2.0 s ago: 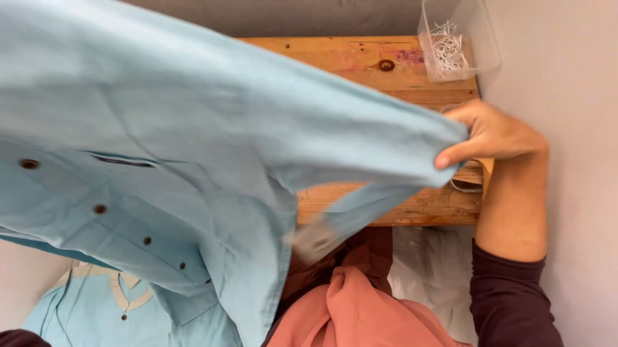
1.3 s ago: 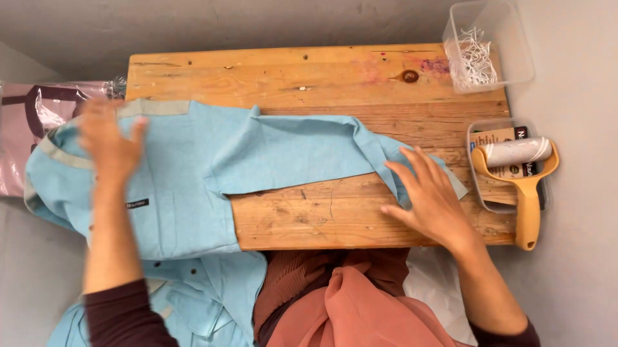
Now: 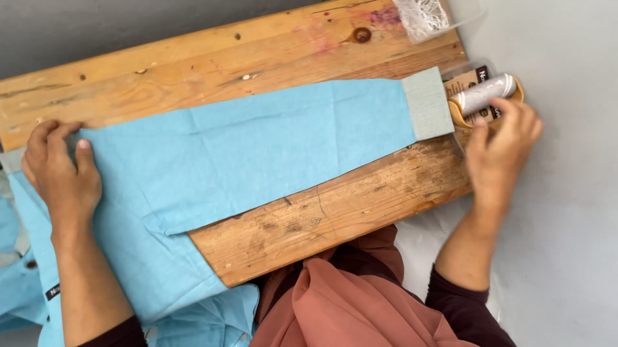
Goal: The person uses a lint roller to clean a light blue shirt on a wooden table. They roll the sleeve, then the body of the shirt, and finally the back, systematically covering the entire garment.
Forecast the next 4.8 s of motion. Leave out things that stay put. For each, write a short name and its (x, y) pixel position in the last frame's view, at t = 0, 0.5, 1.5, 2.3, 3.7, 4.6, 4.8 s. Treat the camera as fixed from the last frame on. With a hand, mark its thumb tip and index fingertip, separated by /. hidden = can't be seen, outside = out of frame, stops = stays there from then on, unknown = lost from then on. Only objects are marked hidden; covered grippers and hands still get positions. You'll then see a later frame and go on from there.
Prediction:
light blue shirt with grey trim: (159, 188) (144, 202) (144, 201) (144, 205) (145, 199) (145, 197) (136, 209)
lint roller with yellow handle: (491, 108) (478, 82) (364, 98) (269, 139) (401, 103) (304, 150) (164, 162)
left hand: (80, 144)/(72, 125) (62, 142)/(69, 134) (34, 139)/(46, 131) (76, 139)/(66, 125) (76, 139)/(59, 132) (28, 131)/(44, 120) outside/(26, 113)
right hand: (473, 122)/(485, 103) (476, 95)/(467, 115) (372, 106)/(366, 86) (284, 142)/(269, 125) (413, 98)/(407, 84) (324, 148)/(303, 137) (183, 168)/(164, 157)

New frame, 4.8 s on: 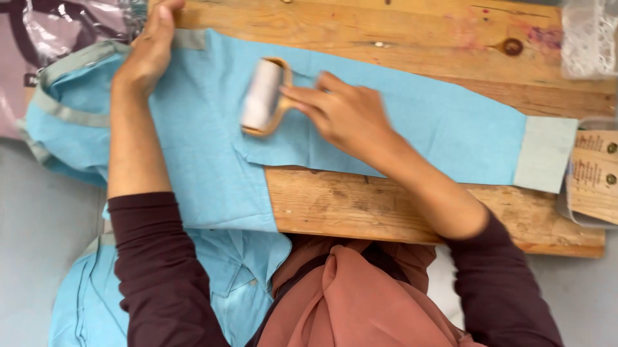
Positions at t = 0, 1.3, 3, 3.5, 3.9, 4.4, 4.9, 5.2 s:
lint roller with yellow handle: (278, 97) (473, 132) (515, 163) (529, 201) (533, 124) (349, 121) (321, 83) (499, 135)
left hand: (160, 8)/(182, 5) (197, 43)/(191, 25) unknown
right hand: (301, 108)/(286, 92) (493, 142)/(475, 123) (523, 195)/(533, 165) (542, 235)/(550, 206) (536, 159)/(548, 130) (373, 135)/(357, 116) (349, 90)/(333, 76) (534, 147)/(518, 121)

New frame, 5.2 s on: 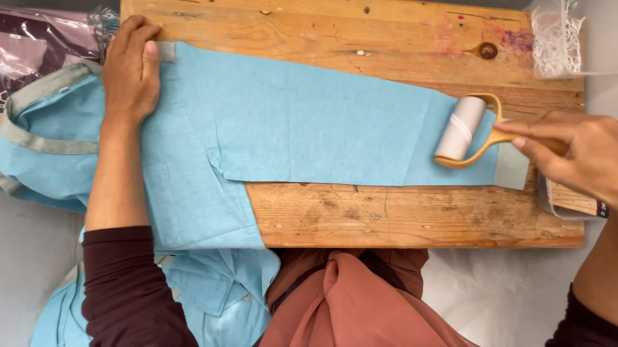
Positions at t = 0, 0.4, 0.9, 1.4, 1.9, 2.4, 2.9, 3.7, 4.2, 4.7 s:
light blue shirt with grey trim: (212, 137) (194, 146) (209, 139) (207, 139) (210, 137) (208, 140) (209, 137) (209, 140) (215, 149) (327, 180)
lint roller with yellow handle: (483, 133) (241, 147) (415, 137) (289, 88) (421, 120) (251, 66) (447, 137) (518, 175) (615, 157) outside
left hand: (148, 42)/(156, 27) (154, 45)/(157, 29) (156, 44)/(157, 29) (156, 45)/(159, 29) (161, 46)/(158, 27) (149, 45)/(155, 34) (152, 42)/(153, 33) (153, 44)/(153, 32) (138, 74)/(139, 76) (265, 222)/(269, 232)
right hand: (517, 143)/(500, 119) (275, 148)/(253, 138) (445, 151)/(426, 130) (313, 90)/(297, 79) (449, 125)/(435, 110) (269, 69)/(253, 59) (480, 148)/(461, 135) (550, 205)/(548, 175) (593, 174)/outside (467, 172)/(471, 164)

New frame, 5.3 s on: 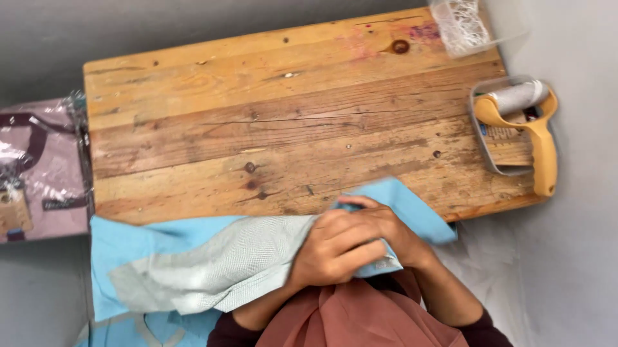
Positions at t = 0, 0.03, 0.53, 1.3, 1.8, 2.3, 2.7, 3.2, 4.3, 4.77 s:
light blue shirt with grey trim: (251, 258) (248, 261) (310, 226) (283, 248) (380, 239) (356, 167) (358, 175) (351, 169) (355, 176) (343, 175)
lint roller with yellow handle: (529, 119) (529, 119) (529, 119) (529, 119) (529, 119) (529, 119) (529, 119) hidden (280, 142) (222, 141)
left hand: (367, 252)/(386, 247) (353, 251)/(373, 245) (195, 232)/(189, 227) (347, 259)/(362, 235) (167, 280)/(190, 274) (119, 167)/(112, 161) (83, 164)/(68, 161) (84, 163)/(83, 174) (83, 156)/(81, 166) (73, 159)/(76, 175)
right hand: (353, 243)/(342, 230) (350, 243)/(345, 229) (519, 215)/(517, 206) (413, 227)/(406, 220) unknown

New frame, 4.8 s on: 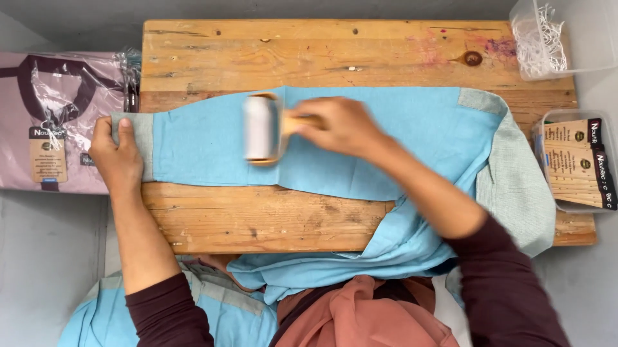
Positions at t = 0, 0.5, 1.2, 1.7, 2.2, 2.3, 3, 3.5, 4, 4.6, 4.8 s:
light blue shirt with grey trim: (381, 181) (378, 186) (392, 155) (382, 173) (383, 170) (383, 171) (385, 177) (370, 179) (381, 178) (370, 178) (401, 153)
lint roller with yellow handle: (277, 127) (281, 134) (217, 126) (355, 115) (442, 124) (446, 123) (455, 153) (252, 110) (418, 111) (436, 146) (316, 173)
left hand: (121, 120)/(121, 136) (112, 119)/(118, 118) (121, 121)/(114, 118) (190, 128)/(173, 115) (151, 124)/(115, 118) (152, 123)/(118, 117) (140, 125)/(103, 117) (137, 125)/(106, 116) stops
right hand: (297, 127)/(289, 114) (303, 135)/(289, 116) (237, 129)/(226, 122) (380, 121)/(367, 108) (461, 126)/(448, 113) (463, 128)/(450, 116) (467, 155)/(449, 146) (272, 108)/(258, 101) (444, 116)/(428, 105) (459, 160)/(440, 147) (341, 180)/(322, 166)

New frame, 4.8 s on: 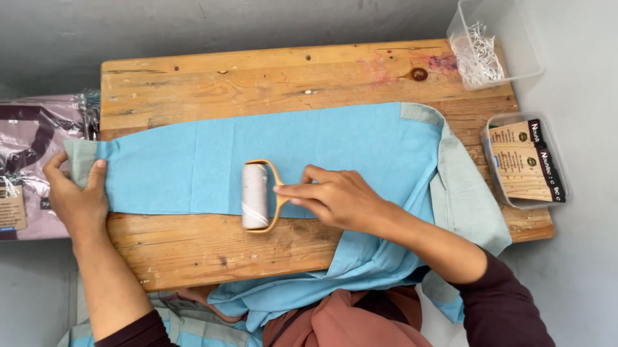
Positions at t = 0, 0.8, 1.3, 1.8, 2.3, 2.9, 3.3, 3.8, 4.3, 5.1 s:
light blue shirt with grey trim: (367, 166) (355, 179) (345, 193) (347, 194) (350, 195) (351, 198) (350, 196) (345, 195) (324, 177) (341, 168)
lint roller with yellow handle: (272, 196) (127, 168) (364, 143) (223, 131) (341, 116) (394, 165) (390, 163) (322, 127) (343, 204) (268, 192)
left hand: (100, 160)/(68, 155) (51, 171)/(18, 156) (51, 172)/(19, 161) (60, 177)/(31, 159) (58, 174)/(46, 180) (57, 175)/(48, 175) (59, 170)/(61, 165) (56, 172)/(47, 174) (56, 173)/(35, 175) (38, 174)/(6, 172)
right hand: (303, 199)/(282, 187) (150, 171)/(132, 163) (383, 143)/(365, 137) (239, 129)/(227, 122) (363, 116)/(351, 110) (406, 191)/(406, 160) (408, 190)/(401, 161) (341, 155)/(333, 127) (369, 227)/(353, 199) (298, 208)/(275, 186)

